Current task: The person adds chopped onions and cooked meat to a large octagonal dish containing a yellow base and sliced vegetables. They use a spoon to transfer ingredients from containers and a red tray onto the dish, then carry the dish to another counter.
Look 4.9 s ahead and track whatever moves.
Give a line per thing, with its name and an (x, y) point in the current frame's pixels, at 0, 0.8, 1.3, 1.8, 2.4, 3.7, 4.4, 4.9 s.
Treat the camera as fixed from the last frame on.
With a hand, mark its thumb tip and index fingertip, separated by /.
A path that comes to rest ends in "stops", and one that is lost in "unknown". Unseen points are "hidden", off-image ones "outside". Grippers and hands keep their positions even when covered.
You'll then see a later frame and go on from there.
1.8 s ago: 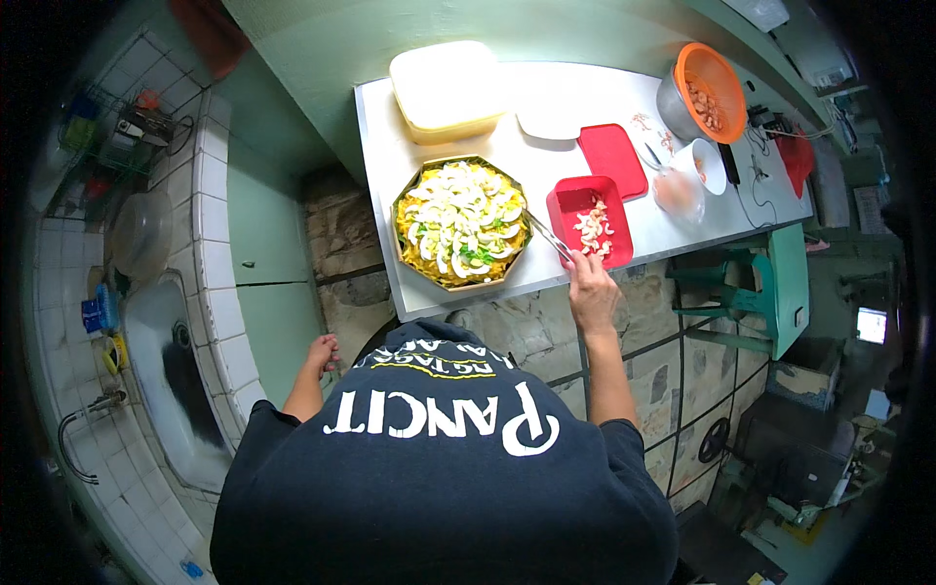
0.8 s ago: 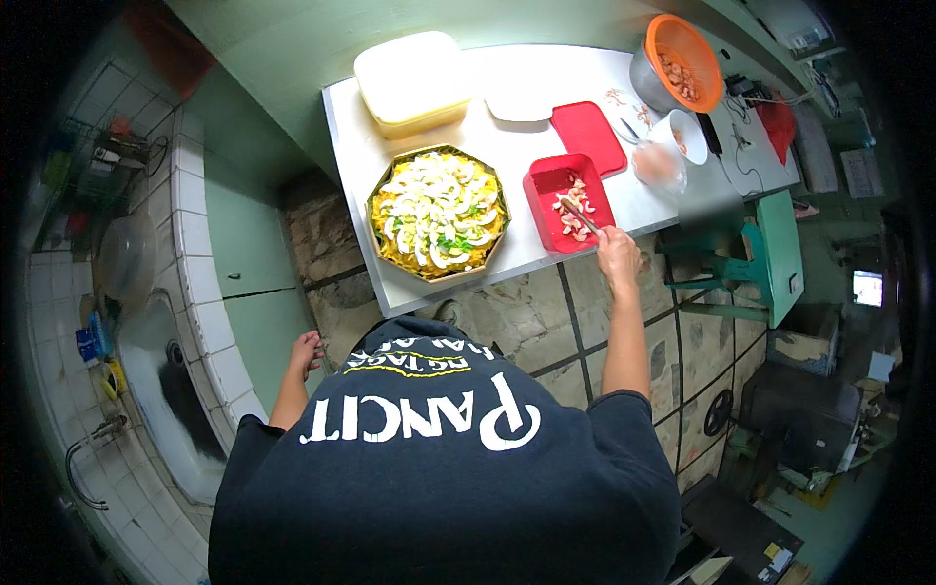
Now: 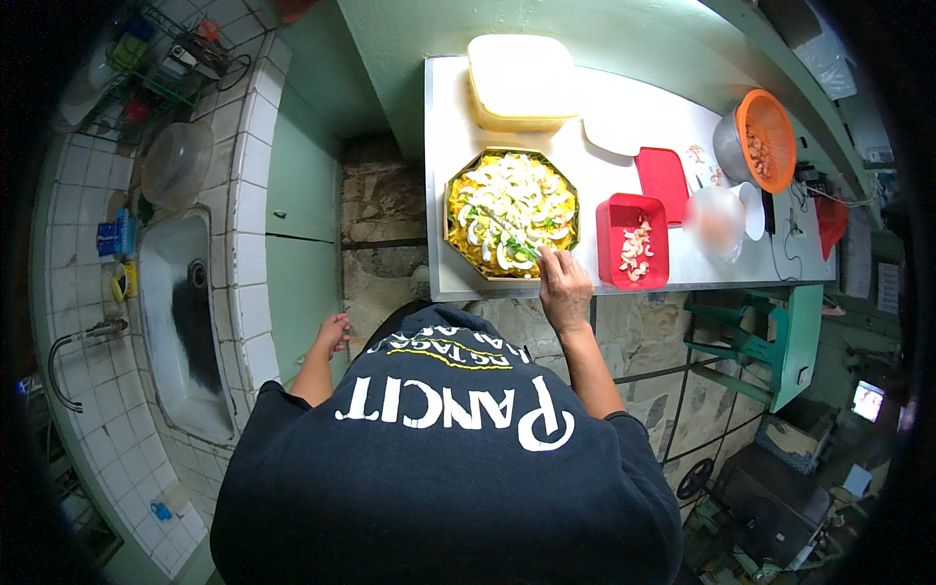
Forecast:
metal tongs: (524, 243) (661, 263) (652, 249) (515, 259) (657, 278) (658, 286) (632, 235) (580, 206)
left hand: (347, 318)/(347, 315) (344, 305)/(337, 292) (344, 306)/(339, 294) (354, 305)/(350, 297) (350, 305)/(348, 299) (350, 304)/(349, 296) (351, 299)/(350, 293) (348, 309)/(346, 304)
right hand: (540, 264)/(543, 247) (668, 285)/(672, 287) (665, 275)/(664, 272) (542, 283)/(544, 275) (664, 298)/(664, 305) (674, 298)/(677, 301) (655, 263)/(652, 258) (605, 235)/(605, 229)

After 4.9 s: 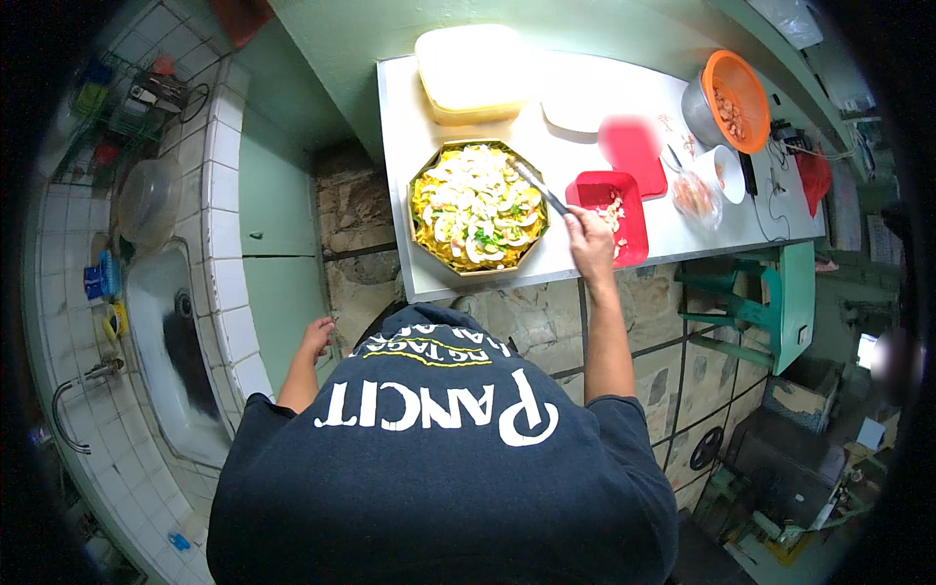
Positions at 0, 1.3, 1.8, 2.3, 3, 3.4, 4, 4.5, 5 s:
metal tongs: (543, 189) (612, 224) (512, 210) (629, 231) (553, 233) (540, 239) (631, 242) (541, 220) (638, 215)
right hand: (572, 215)/(573, 209) (638, 251)/(636, 249) (547, 229)/(549, 225) (644, 247)/(645, 255) (589, 259)/(587, 254) (574, 260)/(574, 258) (649, 258)/(650, 263) (576, 245)/(576, 240) (652, 246)/(653, 243)

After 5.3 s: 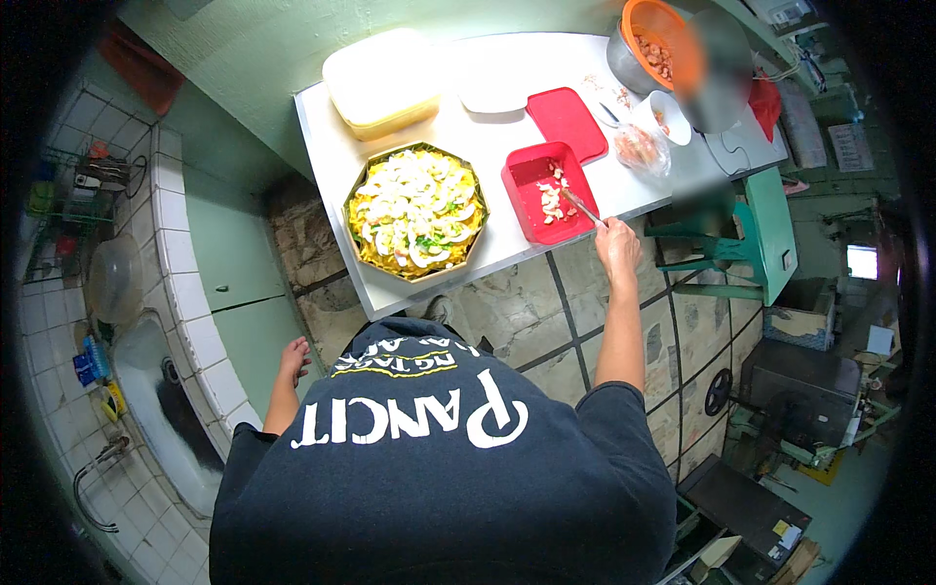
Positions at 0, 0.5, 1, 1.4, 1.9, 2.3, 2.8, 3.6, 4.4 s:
metal tongs: (584, 208) (541, 207) (489, 216) (586, 197) (583, 187) (580, 178) (465, 258) (581, 213) (440, 243)
left hand: (305, 342)/(305, 336) (308, 353)/(308, 348) (306, 347)/(305, 342) (303, 350)/(302, 344) (306, 349)/(304, 344) (307, 344)/(305, 338) (312, 352)/(311, 348) (308, 350)/(307, 344) (314, 359)/(313, 356)
right hand: (601, 223)/(603, 224) (570, 232)/(568, 229) (525, 232)/(526, 225) (603, 213)/(607, 216) (597, 206)/(603, 206) (596, 199)/(599, 202) (504, 271)/(505, 267) (604, 220)/(610, 226) (477, 247)/(478, 241)

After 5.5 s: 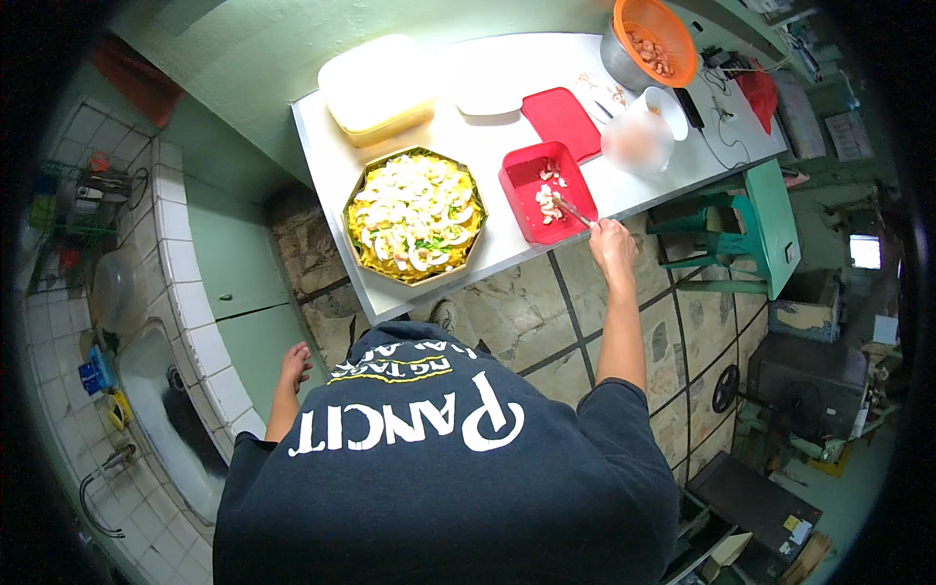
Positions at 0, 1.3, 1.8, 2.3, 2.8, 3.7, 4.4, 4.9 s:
metal tongs: (576, 214) (585, 198) (579, 216) (571, 216) (463, 190) (562, 179) (419, 179) (423, 179)
left hand: (304, 347)/(305, 342) (311, 370)/(311, 365) (307, 352)/(307, 347) (309, 359)/(309, 353) (314, 360)/(314, 357) (308, 355)/(307, 349) (319, 383)/(319, 380) (316, 367)/(315, 363)
right hand: (596, 223)/(599, 227) (610, 214)/(613, 216) (604, 222)/(610, 227) (592, 223)/(598, 230) (509, 202)/(507, 198) (580, 196)/(580, 197) (448, 186)/(453, 185) (452, 184)/(457, 182)

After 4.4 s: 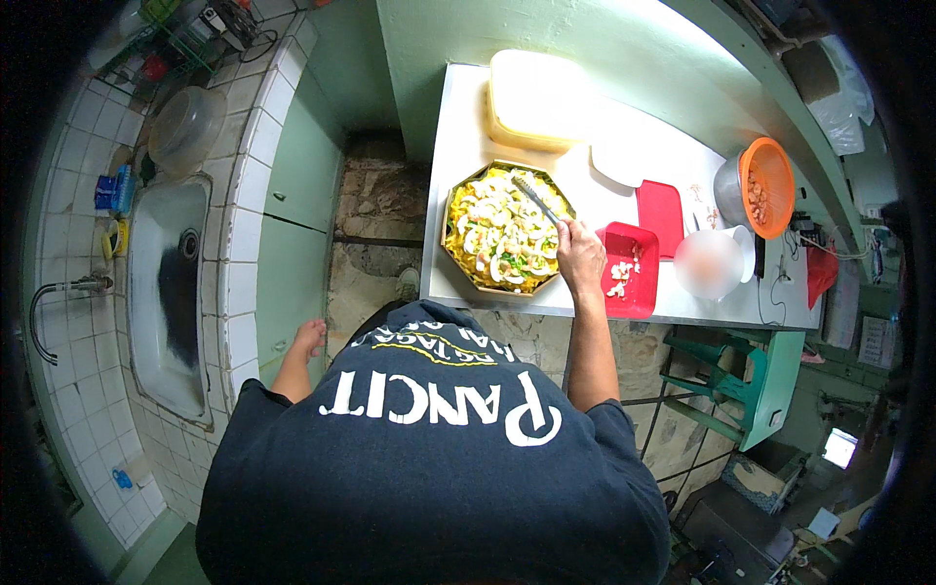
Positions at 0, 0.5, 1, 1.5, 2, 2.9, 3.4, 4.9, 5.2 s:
metal tongs: (538, 202) (541, 203) (597, 197) (617, 227) (622, 179) (596, 133) (550, 203) (528, 115) (537, 116)
pale yellow container lid: (540, 94) (540, 94) (540, 94) (543, 94) (573, 46) (559, 42) stops
left hand: (324, 322)/(325, 319) (332, 306)/(331, 302) (340, 310)/(323, 299) (506, 131)/(514, 101) (533, 46)/(536, 37) (333, 270)/(330, 265) (312, 307)/(313, 305) (314, 269)/(316, 269) (313, 285)/(315, 284)
right hand: (560, 223)/(562, 224) (563, 223)/(566, 223) (619, 230)/(617, 225) (627, 262)/(623, 261) (630, 213)/(628, 213) (614, 142)/(616, 141) (580, 223)/(584, 225) (542, 128)/(550, 134) (558, 129)/(564, 139)

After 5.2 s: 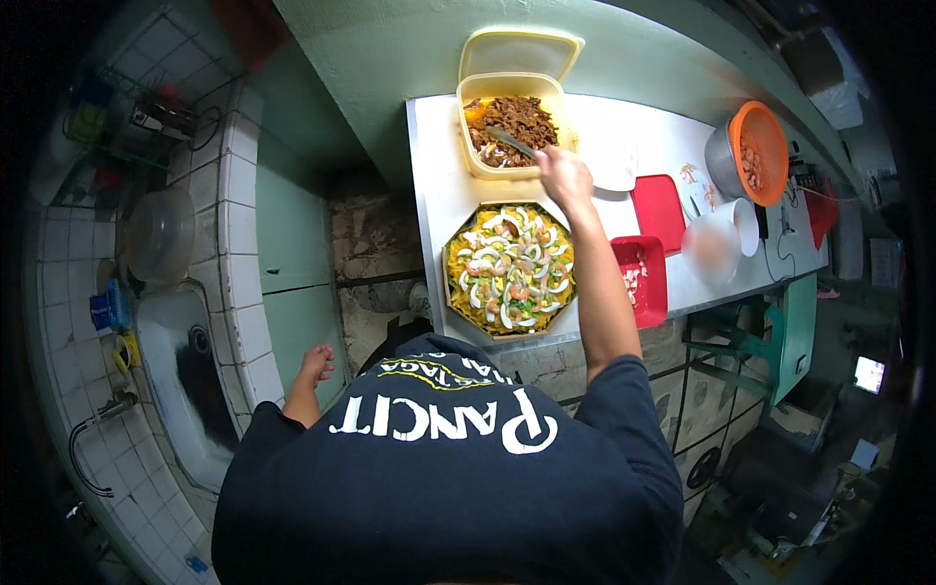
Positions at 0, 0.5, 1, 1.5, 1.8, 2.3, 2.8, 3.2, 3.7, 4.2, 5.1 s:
metal tongs: (512, 142) (515, 132) (514, 138) (505, 140) (523, 174) (531, 231) (529, 150) (547, 182) (509, 309) (509, 303) (558, 133)
small brown meat slice: hidden hidden hidden hidden (485, 155) (473, 250) stops
right hand: (537, 153)/(545, 160) (541, 142)/(548, 148) (538, 145)/(543, 147) (525, 144)/(533, 151) (558, 195)/(561, 194) (566, 249)/(565, 246) (555, 158)/(562, 163) (583, 210)/(580, 207) (544, 329)/(545, 314) (549, 329)/(550, 316) (578, 158)/(580, 155)

